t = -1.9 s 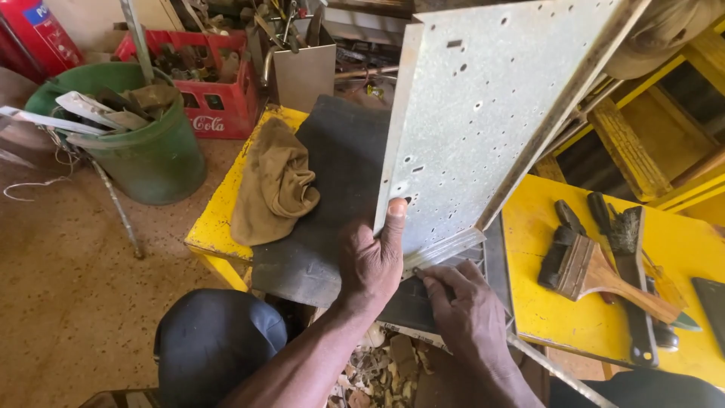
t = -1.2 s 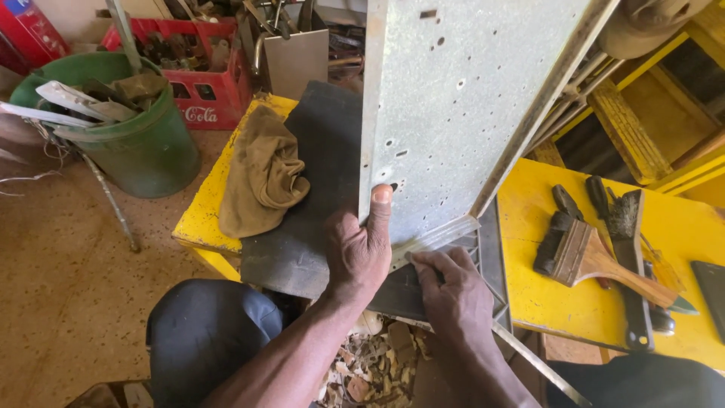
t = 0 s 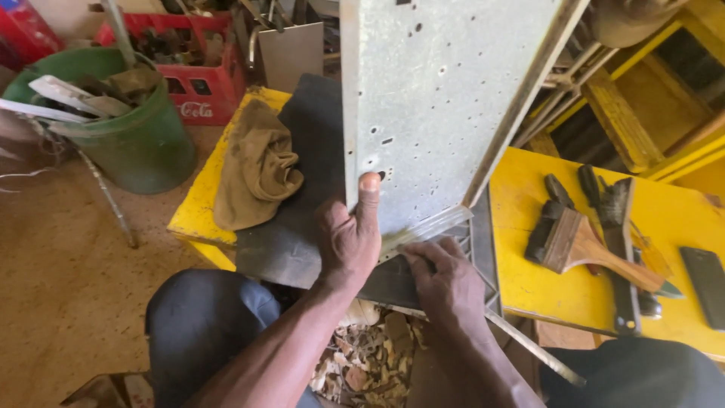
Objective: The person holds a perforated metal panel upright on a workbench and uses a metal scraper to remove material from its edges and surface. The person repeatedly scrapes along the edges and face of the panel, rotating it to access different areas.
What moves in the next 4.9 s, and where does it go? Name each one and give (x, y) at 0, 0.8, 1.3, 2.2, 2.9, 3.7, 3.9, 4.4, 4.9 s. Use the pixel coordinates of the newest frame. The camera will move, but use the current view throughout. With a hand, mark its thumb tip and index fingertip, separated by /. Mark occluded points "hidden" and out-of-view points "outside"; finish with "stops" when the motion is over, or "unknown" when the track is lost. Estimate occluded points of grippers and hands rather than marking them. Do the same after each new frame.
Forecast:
perforated metal panel: (442, 108) (443, 105) (442, 109) (434, 108) (421, 110) (423, 109) (429, 111) stops
thin metal scraper blade: (504, 325) (503, 322) (502, 323) (495, 319) (487, 319) (504, 327) (499, 323) stops
left hand: (365, 189)/(371, 221) (366, 193)/(372, 209) (366, 188)/(371, 222) (356, 192)/(360, 220) (351, 192)/(360, 225) (352, 194)/(359, 230) (353, 195)/(359, 231) stops

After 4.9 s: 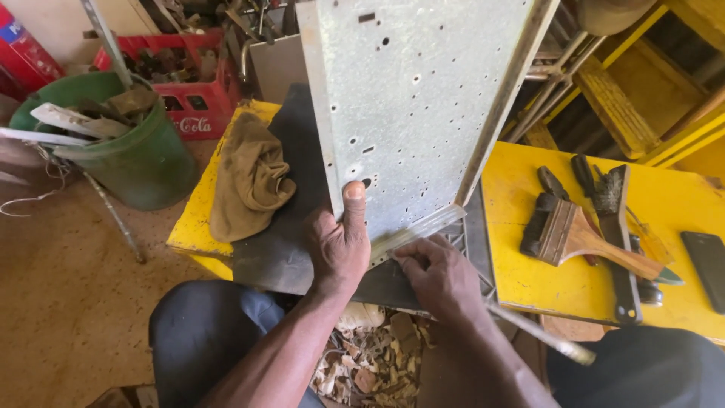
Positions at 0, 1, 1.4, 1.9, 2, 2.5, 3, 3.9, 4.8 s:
left hand: (348, 198)/(352, 234) (346, 197)/(349, 234) (347, 198)/(347, 235) (346, 198)/(346, 235) (346, 200)/(344, 238) (348, 197)/(345, 236) (348, 197)/(344, 236) (351, 195)/(342, 236) (348, 194)/(337, 236)

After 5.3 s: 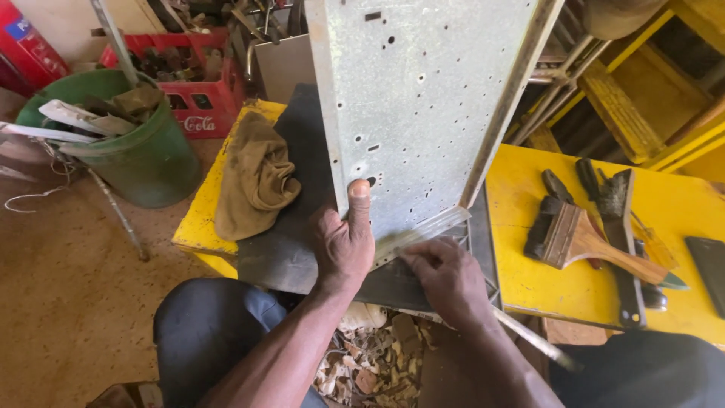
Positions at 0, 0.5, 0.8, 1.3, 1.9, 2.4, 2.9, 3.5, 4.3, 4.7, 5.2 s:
perforated metal panel: (419, 113) (419, 114) (417, 115) (418, 115) (431, 120) (428, 119) (424, 117) (410, 121) (413, 130) stops
thin metal scraper blade: (503, 317) (500, 318) (502, 320) (485, 295) (483, 322) (421, 281) (439, 279) (436, 275) (430, 276) stops
left hand: (357, 195)/(344, 237) (358, 195)/(342, 237) (357, 196)/(341, 238) (361, 192)/(342, 236) (370, 196)/(345, 240) (371, 190)/(351, 232) (375, 186)/(366, 231) (376, 187)/(358, 225) (388, 192)/(366, 215) (388, 189)/(372, 216) (371, 180)/(356, 215)
right hand: (406, 261)/(405, 254) (403, 262)/(402, 255) (399, 269)/(396, 260) (429, 251)/(428, 245) (413, 284)/(384, 262) (413, 288)/(398, 290) (424, 285)/(404, 285) (411, 269)/(414, 279) (408, 273)/(406, 276) stops

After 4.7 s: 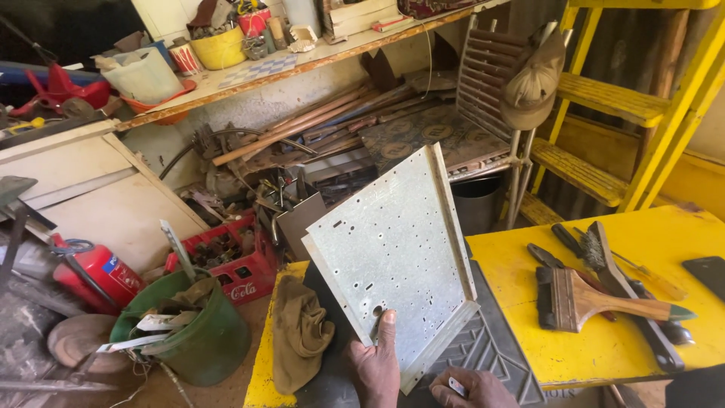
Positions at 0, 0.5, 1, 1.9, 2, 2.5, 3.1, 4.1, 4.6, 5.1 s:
perforated metal panel: (397, 258) (392, 259) (358, 254) (377, 252) (375, 254) (356, 269) (368, 273) (369, 277) (365, 277) (363, 277)
thin metal scraper blade: (459, 388) (457, 386) (467, 373) (495, 388) (564, 339) (507, 327) (489, 380) (445, 369) (509, 294) (503, 271)
left hand: (389, 315)/(385, 343) (372, 312)/(372, 345) (337, 312)/(342, 351) (352, 311)/(355, 310) (352, 315)/(355, 310) (363, 324)/(360, 334) (377, 345)/(371, 338) (379, 353)/(375, 357) (377, 351)/(369, 379) (375, 353)/(370, 373)
right hand: (434, 389)/(436, 394) (433, 387)/(435, 392) (440, 369)/(444, 385) (528, 312)/(486, 333) (607, 282)/(546, 301) (485, 339)/(502, 338) (467, 361)/(450, 342) (453, 346)/(426, 338) (470, 290)/(462, 283) (461, 279)/(454, 280)

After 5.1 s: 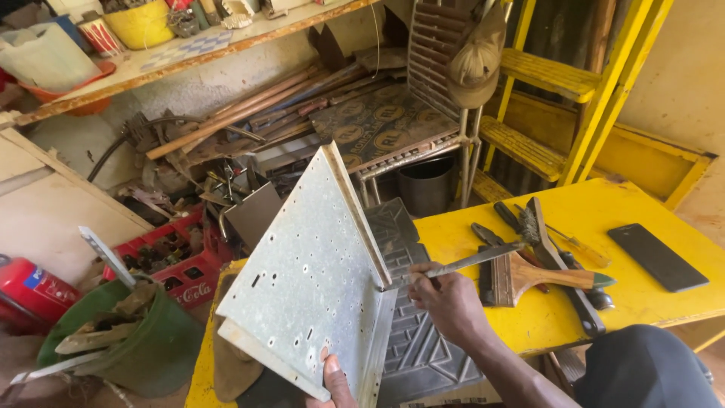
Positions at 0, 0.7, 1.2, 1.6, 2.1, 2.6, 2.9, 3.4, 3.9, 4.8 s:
perforated metal panel: (317, 281) (323, 281) (327, 281) (328, 280) (329, 280) (345, 262) (373, 291) (372, 284) (369, 278) (356, 281)
thin metal scraper blade: (455, 266) (416, 263) (446, 256) (442, 270) (430, 284) (416, 304) (444, 339) (448, 343) (433, 314) (398, 394)
right hand: (415, 278)/(408, 278) (400, 272)/(393, 286) (404, 272)/(402, 279) (413, 279)/(405, 288) (400, 283)/(395, 268) (394, 295)/(388, 289) (435, 301)/(432, 303) (425, 312)/(438, 318) (417, 297)/(413, 299) (399, 371)/(377, 353)

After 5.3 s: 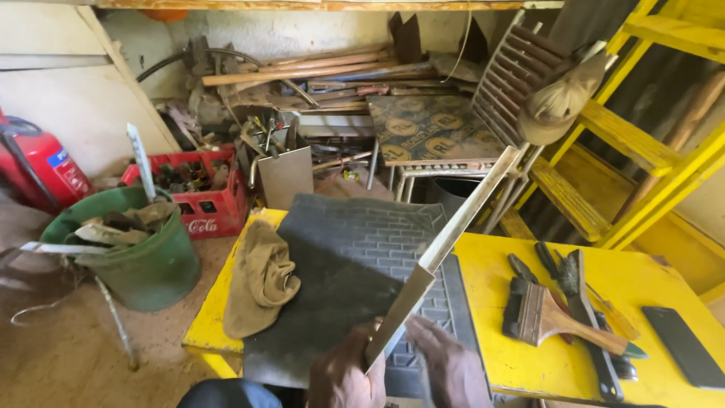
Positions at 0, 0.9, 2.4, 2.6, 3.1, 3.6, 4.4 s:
perforated metal panel: (433, 263) (443, 254) (450, 271) (444, 263) (441, 259) (449, 269) (425, 247)
thin metal scraper blade: (424, 374) (473, 327) (497, 329) (483, 336) (469, 337) (460, 360) (431, 380)
left hand: (384, 339)/(386, 334) (384, 337)/(383, 326) (381, 349)/(381, 336) (373, 344)/(374, 331) (375, 339)/(374, 330) (380, 346)/(380, 332) (374, 337)/(371, 331)
right hand: (414, 340)/(407, 315) (441, 303)/(437, 296) (476, 306)/(477, 309) (459, 300)/(457, 306) (450, 305)/(451, 311) (445, 324)/(442, 309) (418, 362)/(409, 328)

